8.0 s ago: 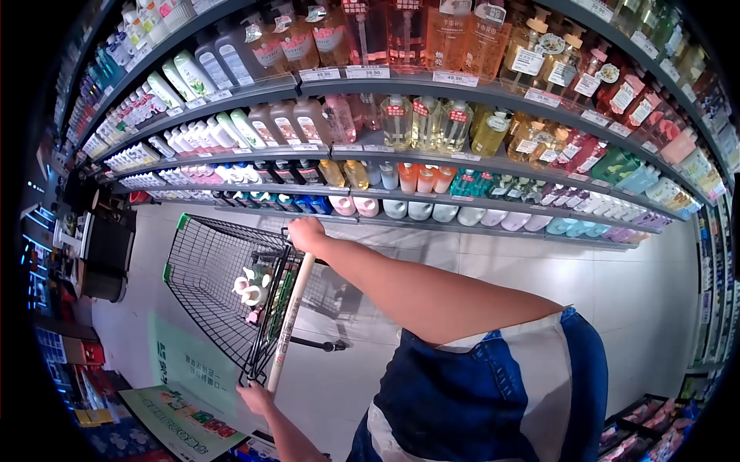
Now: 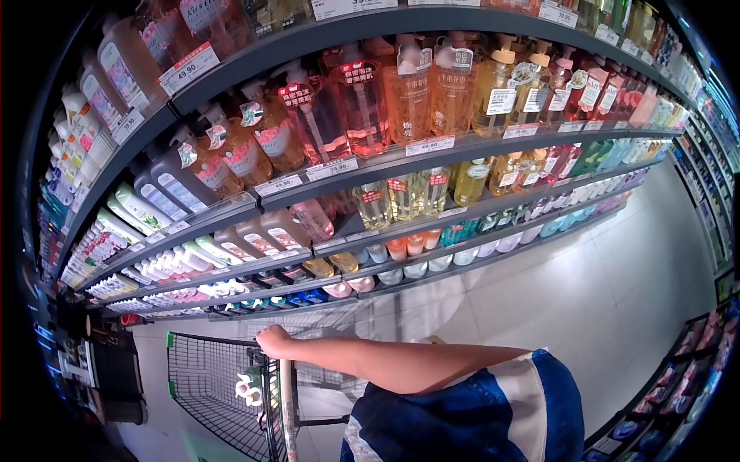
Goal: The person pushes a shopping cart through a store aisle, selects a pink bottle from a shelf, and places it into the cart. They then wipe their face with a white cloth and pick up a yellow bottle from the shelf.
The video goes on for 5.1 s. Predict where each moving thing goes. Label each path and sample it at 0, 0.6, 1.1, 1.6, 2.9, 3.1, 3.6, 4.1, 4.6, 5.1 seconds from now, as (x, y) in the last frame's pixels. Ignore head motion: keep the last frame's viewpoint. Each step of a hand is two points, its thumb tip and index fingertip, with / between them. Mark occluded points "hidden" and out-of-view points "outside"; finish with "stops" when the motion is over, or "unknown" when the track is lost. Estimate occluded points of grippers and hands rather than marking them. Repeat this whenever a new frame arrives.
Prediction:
black wire shopping cart: hidden hidden (252, 399) (290, 405) (435, 344) (443, 342) (487, 345) (536, 338) (556, 322) (571, 290)

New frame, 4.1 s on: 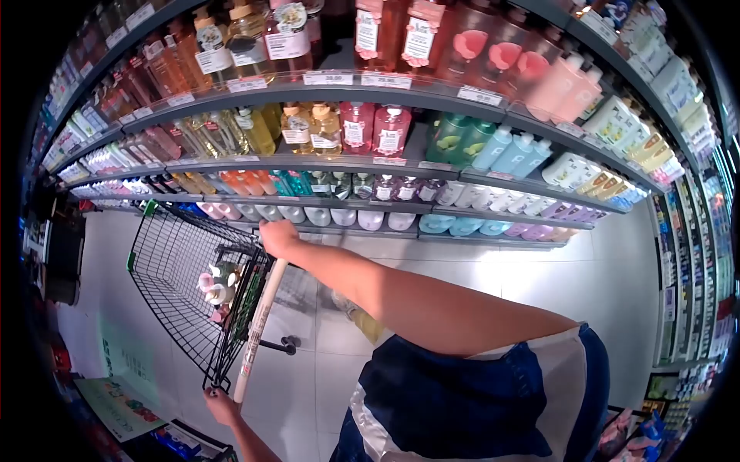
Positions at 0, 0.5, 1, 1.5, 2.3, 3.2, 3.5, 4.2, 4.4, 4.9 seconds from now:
black wire shopping cart: (206, 286) (227, 286) (265, 269) (298, 282) (361, 303) (435, 313) (447, 302) (496, 281) (503, 276) (476, 280)
left hand: (217, 391)/(209, 389) (243, 398)/(237, 400) (292, 396)/(283, 398) unknown
right hand: (268, 237)/(266, 228) (299, 237)/(295, 226) (335, 224)/(332, 213) unknown

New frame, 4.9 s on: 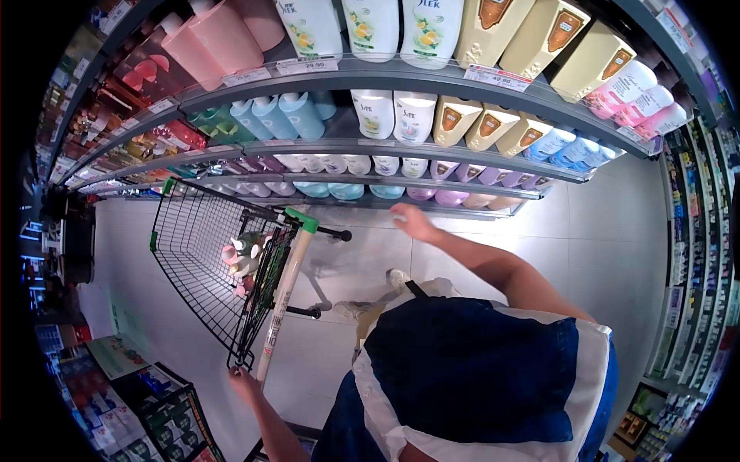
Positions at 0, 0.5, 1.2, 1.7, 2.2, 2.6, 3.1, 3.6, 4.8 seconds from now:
black wire shopping cart: (229, 260) (236, 260) (240, 261) (234, 265) (228, 268) (227, 275) (223, 280) (217, 283) (191, 312)
left hand: (240, 368)/(235, 367) (242, 371)/(237, 370) (242, 375)/(238, 372) (241, 377)/(235, 373) (238, 378)/(232, 375) (232, 381)/(226, 377) (226, 383)/(220, 378) (223, 383)/(216, 379) (210, 383)/(203, 379)
right hand: (393, 220)/(391, 210) (470, 117)/(485, 92) (478, 101)/(485, 87) (497, 103)/(501, 95) (499, 97)/(502, 86) (497, 97)/(497, 87) (498, 101)/(496, 93) (396, 187)/(385, 169) (274, 257)/(276, 246)

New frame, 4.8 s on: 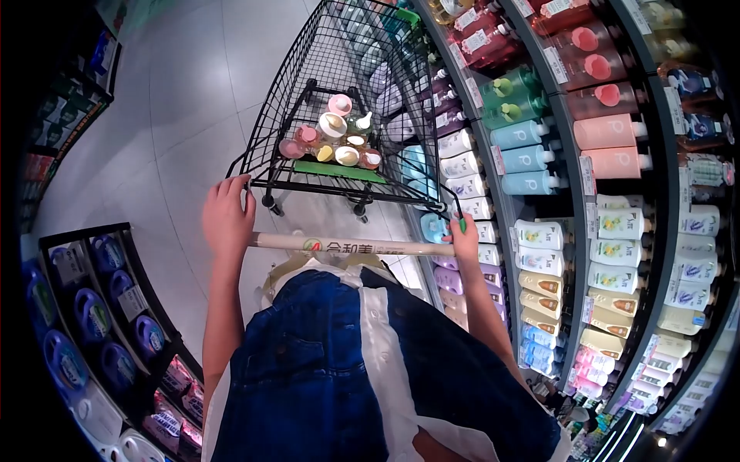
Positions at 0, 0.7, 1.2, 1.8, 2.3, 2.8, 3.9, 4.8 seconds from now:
black wire shopping cart: (345, 125) (329, 109) (343, 64) (346, 29) outside outside outside outside
left hand: (245, 193)/(244, 179) (231, 158)/(232, 146) (245, 137)/(243, 125) (249, 94)/(251, 87) (239, 56)/(241, 46) (243, 191)/(245, 194) (214, 189)/(216, 192) (213, 196)/(217, 201)
right hand: (453, 221)/(457, 214) (445, 196)/(449, 192) (450, 168)/(454, 167) (449, 118)/(454, 117) (433, 78)/(442, 72) (422, 49)/(426, 38) (383, 34)/(385, 36) (383, 33)/(383, 34)

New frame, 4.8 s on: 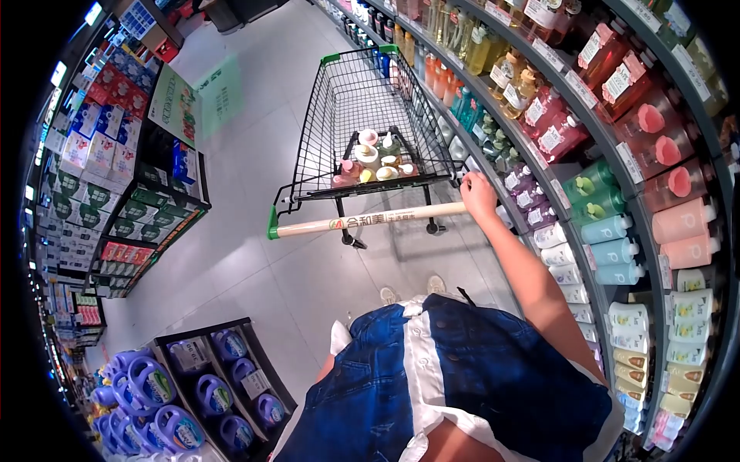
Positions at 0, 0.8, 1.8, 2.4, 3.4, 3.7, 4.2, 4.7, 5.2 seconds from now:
black wire shopping cart: (364, 139) (368, 146) (375, 141) (380, 138) (398, 131) (398, 128) (365, 128) (348, 120) (339, 116)
white cloth: (340, 337) (405, 423) (556, 398) (595, 350) (636, 259) (641, 243) (531, 207) (406, 178) hidden
left hand: (349, 353)/(351, 354) (374, 412)/(399, 418) (534, 427)/(539, 413) (590, 379)/(587, 365) (667, 251)/(665, 255) (645, 246)/(639, 251) (504, 214)/(511, 214) (381, 193)/(397, 180) (234, 230)/(256, 238)
right hand: (466, 182)/(466, 182) (467, 176)/(466, 177) (467, 155)/(467, 157) (466, 152)/(466, 153) (463, 138)/(464, 138) (463, 134)/(463, 134) (458, 127)/(457, 127) (440, 137)/(442, 136) (427, 136)/(431, 137)

